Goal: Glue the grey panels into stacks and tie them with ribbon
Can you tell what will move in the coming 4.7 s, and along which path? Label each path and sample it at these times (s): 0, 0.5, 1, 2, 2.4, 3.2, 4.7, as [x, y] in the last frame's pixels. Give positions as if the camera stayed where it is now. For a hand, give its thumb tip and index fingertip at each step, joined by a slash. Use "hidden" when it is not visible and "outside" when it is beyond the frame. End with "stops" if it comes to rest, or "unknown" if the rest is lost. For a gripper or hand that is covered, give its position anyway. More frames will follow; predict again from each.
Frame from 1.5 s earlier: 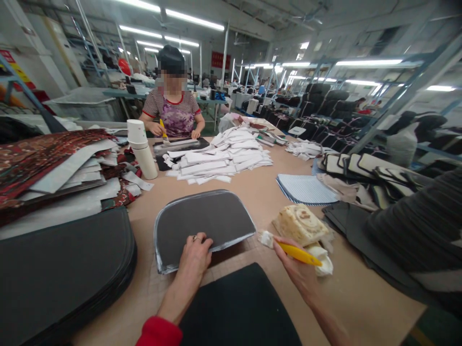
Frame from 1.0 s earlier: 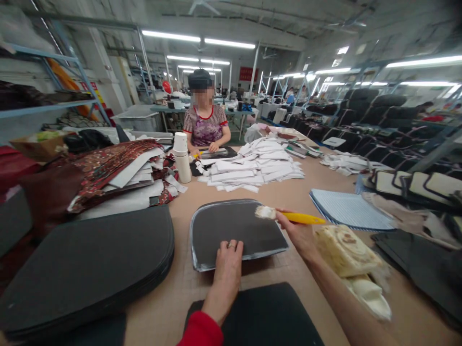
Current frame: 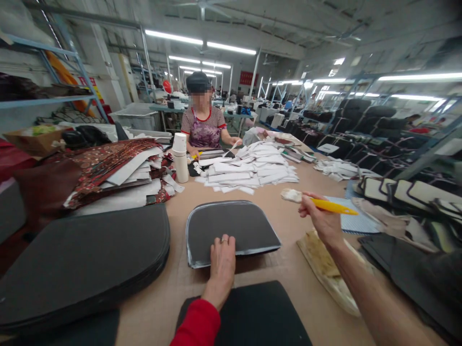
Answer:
yellow-handled glue brush: [318, 203] [423, 248] outside outside outside outside outside
grey rounded panel: [231, 231] [261, 230] outside outside outside stops
left hand: [226, 250]/[233, 244] [238, 244]/[248, 239] unknown
right hand: [302, 197]/[301, 193] [371, 260]/[379, 222] outside outside/[361, 345] outside/[323, 331] outside/[312, 336] outside/[321, 337]

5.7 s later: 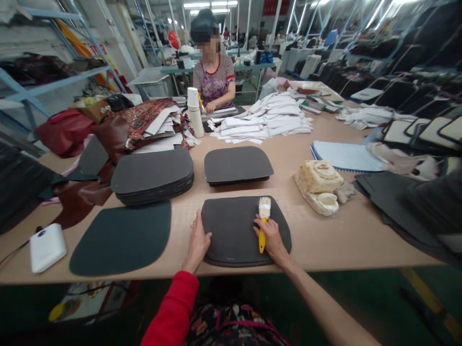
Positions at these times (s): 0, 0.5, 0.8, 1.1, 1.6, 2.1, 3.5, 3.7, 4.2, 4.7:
yellow-handled glue brush: [263, 225] [262, 224] [262, 223] [265, 222] [270, 218] [271, 221] [281, 222] [283, 223] [282, 224] [299, 226]
dark green sheet with brown leather back: [124, 237] [124, 237] [124, 237] [124, 237] [124, 237] [124, 246] [236, 231] [236, 231] [236, 233] [241, 240]
left hand: [210, 232]/[199, 209] [213, 227]/[220, 217] [240, 221]/[246, 206] [241, 223]/[246, 206] [246, 223]/[243, 204] [175, 221]/[169, 212] [240, 214]/[242, 206] [201, 217]/[197, 208] [199, 224]/[197, 224] [226, 209]/[239, 204]
right hand: [256, 227]/[253, 222] [256, 226]/[253, 221] [256, 225]/[253, 220] [258, 224]/[255, 218] [261, 219]/[259, 215] [261, 226]/[261, 220] [268, 221]/[272, 212] [269, 224]/[276, 211] [276, 229]/[271, 219] [285, 233]/[280, 220]

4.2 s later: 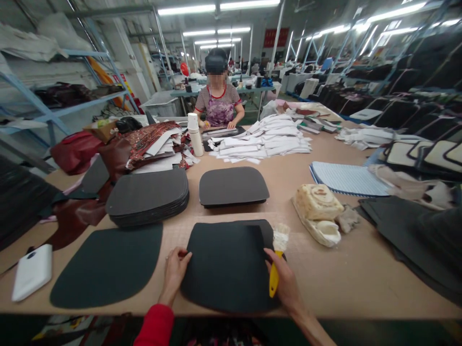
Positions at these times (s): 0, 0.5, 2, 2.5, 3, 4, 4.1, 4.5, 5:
yellow-handled glue brush: [277, 259] [294, 264] [287, 247] [286, 246] [288, 246] [287, 236] [288, 234] [273, 222] [254, 207]
dark green sheet with brown leather back: [230, 264] [231, 271] [234, 260] [234, 260] [234, 260] [238, 252] [238, 250] [235, 248] [166, 225]
left hand: [189, 253]/[187, 254] [218, 238]/[232, 232] unknown
right hand: [271, 265]/[265, 251] [279, 271]/[274, 256] [276, 249]/[277, 240] [276, 249]/[277, 239] [276, 250]/[278, 239] [276, 239]/[276, 230] [278, 237]/[278, 228] [259, 226]/[262, 218] [236, 209]/[240, 202]

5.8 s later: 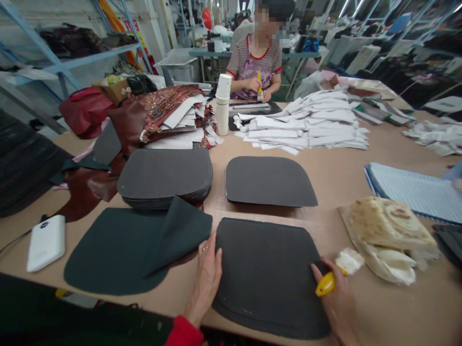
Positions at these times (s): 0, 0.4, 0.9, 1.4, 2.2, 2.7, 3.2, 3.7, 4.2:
yellow-handled glue brush: [337, 273] [337, 272] [334, 276] [337, 278] [317, 271] [365, 258] outside hidden hidden
grey rounded panel: [269, 275] [267, 273] [260, 268] [264, 272] [265, 280] stops
dark green sheet with brown leather back: [177, 235] [177, 235] [177, 235] [177, 235] [186, 234] [233, 234] [328, 323] outside [379, 273]
left hand: [219, 248]/[216, 231] [220, 247]/[213, 230] [223, 245]/[213, 227] [226, 253]/[211, 231] [173, 227]/[173, 227] [202, 234]/[201, 230] [299, 324]/[276, 291] outside/[382, 236] [255, 229]/[251, 222]
right hand: [313, 269]/[321, 259] [317, 266]/[322, 261] [318, 268]/[318, 259] [322, 274]/[324, 262] [294, 271]/[297, 255] [292, 252]/[318, 235] [412, 279]/[423, 244] unknown

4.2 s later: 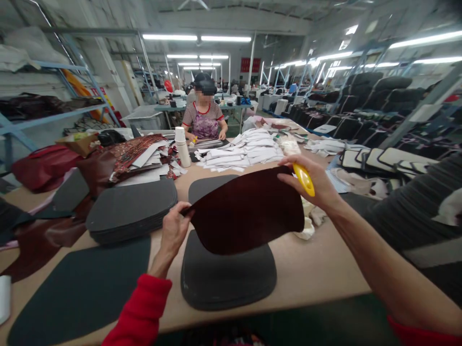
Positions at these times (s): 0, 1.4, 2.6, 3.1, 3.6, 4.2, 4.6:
yellow-handled glue brush: [298, 168] [233, 196] [294, 186] [276, 238] [275, 237] [280, 239] [282, 243]
dark green sheet with brown leather back: [247, 211] [222, 242] [237, 226] [232, 257] [230, 258] stops
left hand: [194, 211]/[193, 210] [216, 227]/[215, 232] [197, 232]/[179, 214] [193, 263]/[195, 252] [191, 262]/[188, 243] [192, 263]/[180, 246] [192, 267]/[178, 250]
right hand: [281, 174]/[281, 166] [226, 215]/[219, 199] [270, 197]/[278, 178] [266, 244]/[268, 233] [265, 242]/[266, 233] [265, 242]/[270, 233] [268, 245]/[273, 238]

